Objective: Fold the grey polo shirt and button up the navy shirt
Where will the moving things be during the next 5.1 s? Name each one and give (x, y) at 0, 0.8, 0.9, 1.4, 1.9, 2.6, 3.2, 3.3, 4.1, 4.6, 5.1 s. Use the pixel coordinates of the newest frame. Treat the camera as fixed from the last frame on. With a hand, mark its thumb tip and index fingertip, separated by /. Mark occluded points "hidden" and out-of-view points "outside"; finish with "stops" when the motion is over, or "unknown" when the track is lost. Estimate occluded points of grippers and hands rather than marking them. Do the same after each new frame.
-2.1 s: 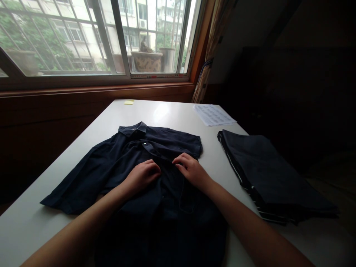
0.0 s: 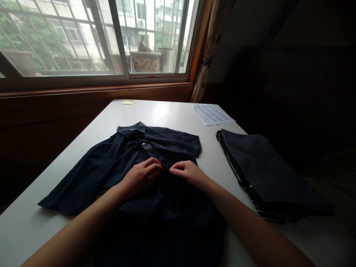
left hand: (159, 174)/(163, 171) (161, 175)/(167, 169) (161, 175)/(167, 169) (161, 175)/(167, 170) (161, 173)/(165, 164) (161, 175)/(168, 170) (160, 171)/(162, 170) (160, 171)/(161, 171) (156, 174)/(154, 177) (154, 176)/(158, 177) (154, 174)/(156, 172)
right hand: (171, 171)/(169, 173) (170, 171)/(168, 172) (170, 171)/(168, 172) (170, 171)/(168, 173) (170, 171)/(168, 173) (171, 170)/(169, 172) (171, 172)/(169, 174) (172, 171)/(170, 173) (168, 178)/(166, 170) (168, 180)/(163, 176) (169, 176)/(165, 174)

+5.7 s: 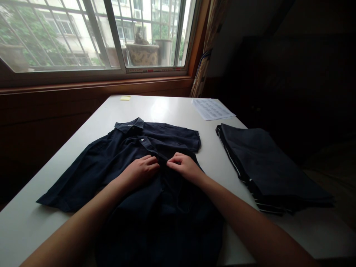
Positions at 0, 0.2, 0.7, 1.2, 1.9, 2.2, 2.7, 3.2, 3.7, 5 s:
right hand: (168, 164)/(167, 166) (168, 162)/(168, 166) (168, 164)/(165, 163) (167, 166)/(164, 163) (168, 166)/(163, 163) (169, 163)/(163, 162) (169, 165)/(164, 164) (168, 166)/(164, 165) (165, 170)/(163, 166) (165, 175)/(162, 171)

